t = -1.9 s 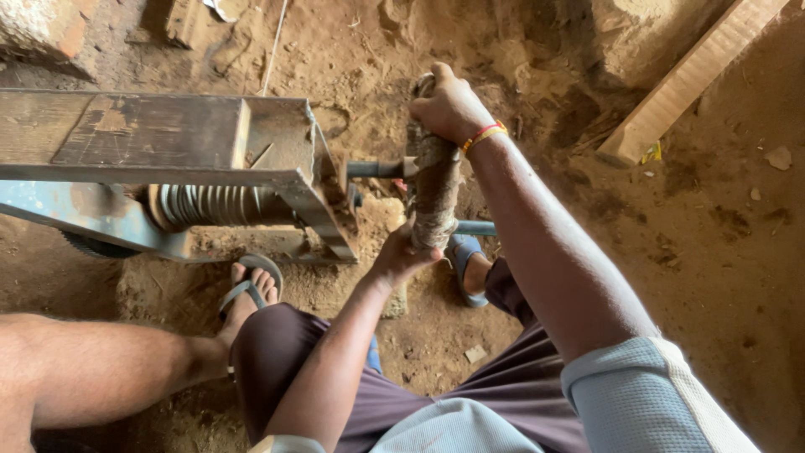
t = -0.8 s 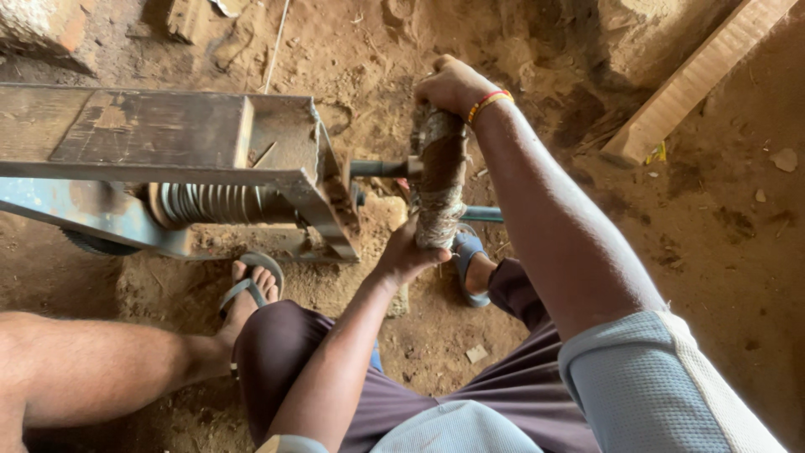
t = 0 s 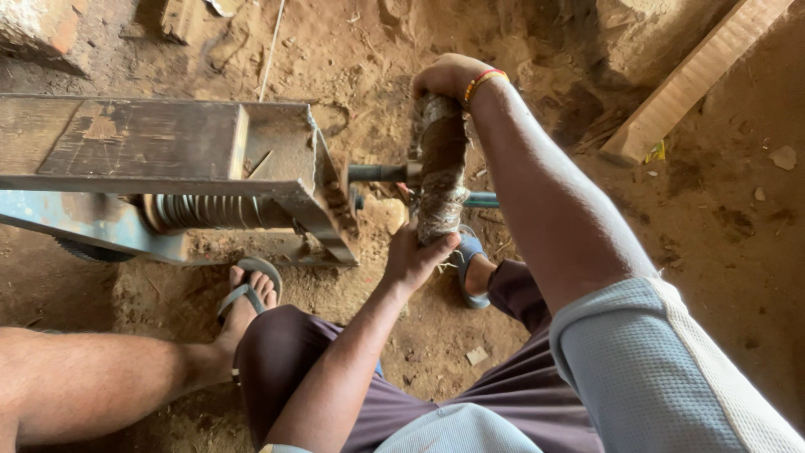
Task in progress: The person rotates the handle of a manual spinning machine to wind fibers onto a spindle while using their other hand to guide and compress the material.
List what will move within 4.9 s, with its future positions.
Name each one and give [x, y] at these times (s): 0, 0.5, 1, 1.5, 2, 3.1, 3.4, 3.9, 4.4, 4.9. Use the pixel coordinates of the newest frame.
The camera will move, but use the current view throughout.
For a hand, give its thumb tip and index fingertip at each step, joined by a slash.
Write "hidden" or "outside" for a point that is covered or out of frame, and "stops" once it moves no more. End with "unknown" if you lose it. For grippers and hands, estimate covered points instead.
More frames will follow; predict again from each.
left hand: [451, 241]/[448, 234] [454, 237]/[448, 234] [457, 223]/[450, 223] [436, 273]/[420, 233] [448, 268]/[441, 220] [427, 248]/[441, 215] [433, 244]/[445, 217] [431, 227]/[447, 214] [432, 248]/[441, 214] [433, 237]/[442, 224]
right hand: [417, 94]/[427, 96] [424, 112]/[457, 60] [425, 135]/[453, 77] [421, 134]/[449, 77] [422, 120]/[444, 73] [466, 128]/[497, 114] [476, 119]/[495, 118] [472, 101]/[492, 112] [470, 88]/[494, 101] [469, 77]/[488, 91]

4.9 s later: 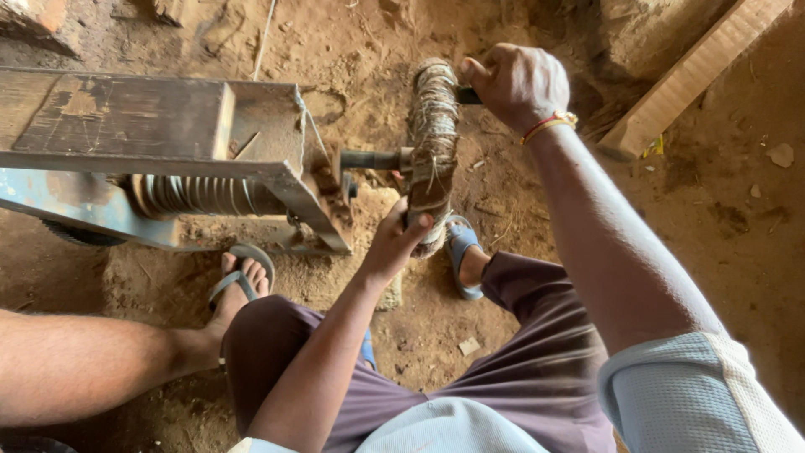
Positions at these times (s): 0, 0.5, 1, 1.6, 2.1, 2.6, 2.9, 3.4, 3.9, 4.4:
left hand: [425, 222]/[435, 210] [429, 230]/[432, 213] [438, 255]/[437, 211] [447, 245]/[440, 211] [435, 253]/[438, 216] [445, 243]/[440, 214] [450, 232]/[441, 216] [440, 244]/[439, 211] [442, 232]/[439, 210] [447, 219]/[444, 213]

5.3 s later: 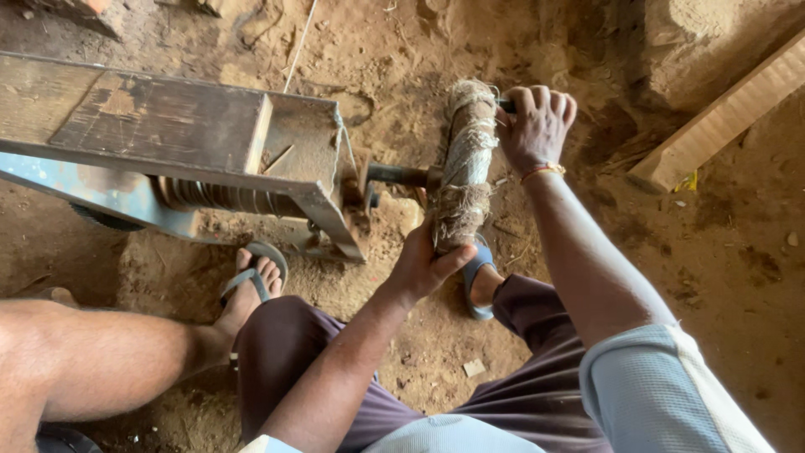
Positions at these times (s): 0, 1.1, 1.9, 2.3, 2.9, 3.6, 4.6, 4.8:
left hand: [472, 252]/[463, 211] [459, 254]/[440, 215] [445, 266]/[444, 207] [449, 253]/[453, 213] [450, 241]/[456, 218] [454, 263]/[458, 221] [453, 259]/[455, 217] [456, 250]/[461, 229]
right hand: [499, 106]/[510, 101] [489, 116]/[498, 113] [491, 115]/[497, 112] [495, 124]/[497, 126] [493, 127]/[493, 128] [494, 125]/[493, 130] [496, 126]/[493, 129] [497, 136]/[490, 130]

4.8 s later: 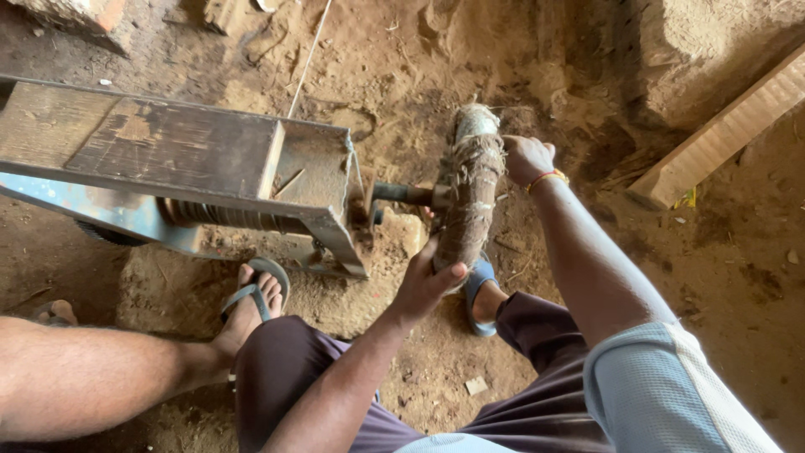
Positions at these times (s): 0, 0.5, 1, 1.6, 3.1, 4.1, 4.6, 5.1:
left hand: [462, 269]/[465, 247] [464, 258]/[473, 238] [467, 284]/[465, 250] [470, 274]/[471, 266] [475, 236]/[475, 249] [480, 188]/[460, 123] [477, 173]/[458, 116] [483, 166]/[460, 113]
right hand: [500, 154]/[493, 147] [498, 162]/[500, 167] [491, 159]/[498, 166] [493, 187]/[494, 179] [485, 209]/[486, 197] [470, 212]/[479, 196] [470, 222]/[477, 204] [472, 230]/[476, 213]

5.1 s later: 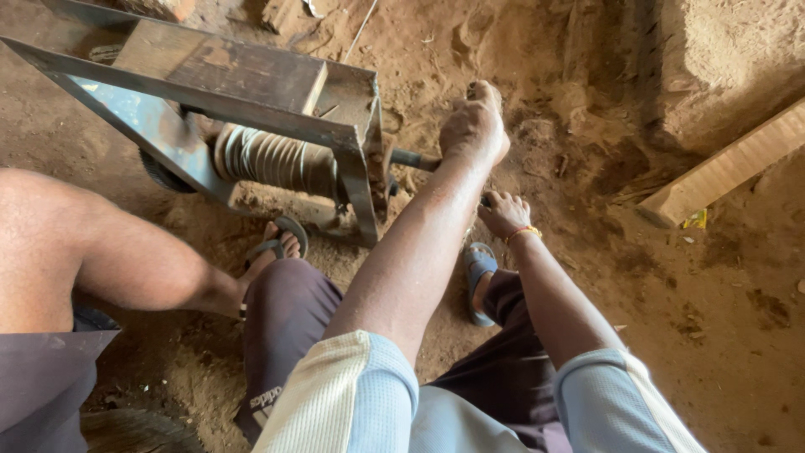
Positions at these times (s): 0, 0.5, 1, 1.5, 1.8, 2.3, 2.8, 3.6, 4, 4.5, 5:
left hand: [491, 129]/[475, 83] [489, 129]/[478, 98] [490, 126]/[475, 94] [491, 124]/[474, 88] [493, 124]/[475, 92] [493, 117]/[479, 93] [491, 115]/[481, 97] [498, 109]/[479, 87] [499, 103]/[478, 75] [482, 142]/[486, 86] [498, 127]/[485, 86]
right hand: [480, 209]/[485, 195] [479, 214]/[485, 202] [478, 216]/[483, 202] [479, 215]/[484, 203] [479, 219]/[485, 205] [479, 222]/[487, 217] [478, 221]/[488, 223] [475, 221]/[490, 232] [471, 222]/[489, 234] [468, 222]/[482, 229] [474, 230]/[479, 232]

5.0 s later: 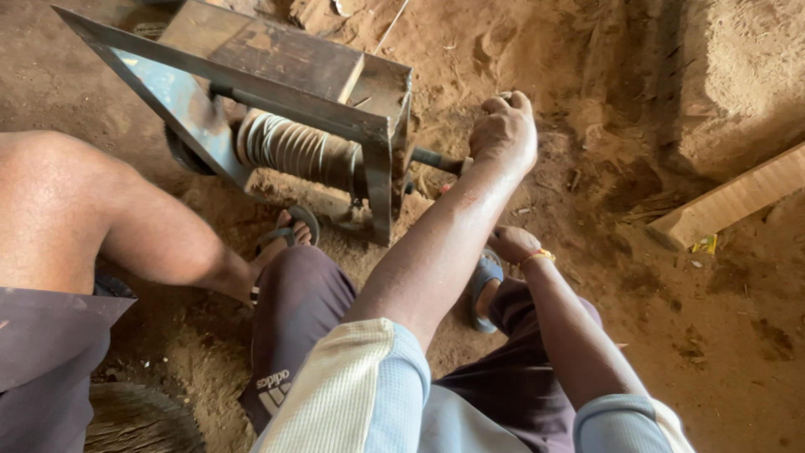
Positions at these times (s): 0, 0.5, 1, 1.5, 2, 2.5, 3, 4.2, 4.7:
left hand: [518, 133]/[509, 91] [524, 129]/[506, 89] [519, 128]/[503, 90] [517, 125]/[502, 93] [516, 125]/[502, 94] [516, 121]/[503, 91] [516, 118]/[504, 89] [514, 112]/[504, 88] [518, 103]/[503, 87]
right hand: [483, 234]/[487, 237] [486, 237]/[491, 241] [480, 244]/[491, 248] [482, 248]/[494, 252] [481, 249]/[492, 253] [481, 253]/[495, 257] [482, 255]/[494, 257] [486, 255]/[489, 253] [483, 255]/[493, 260]

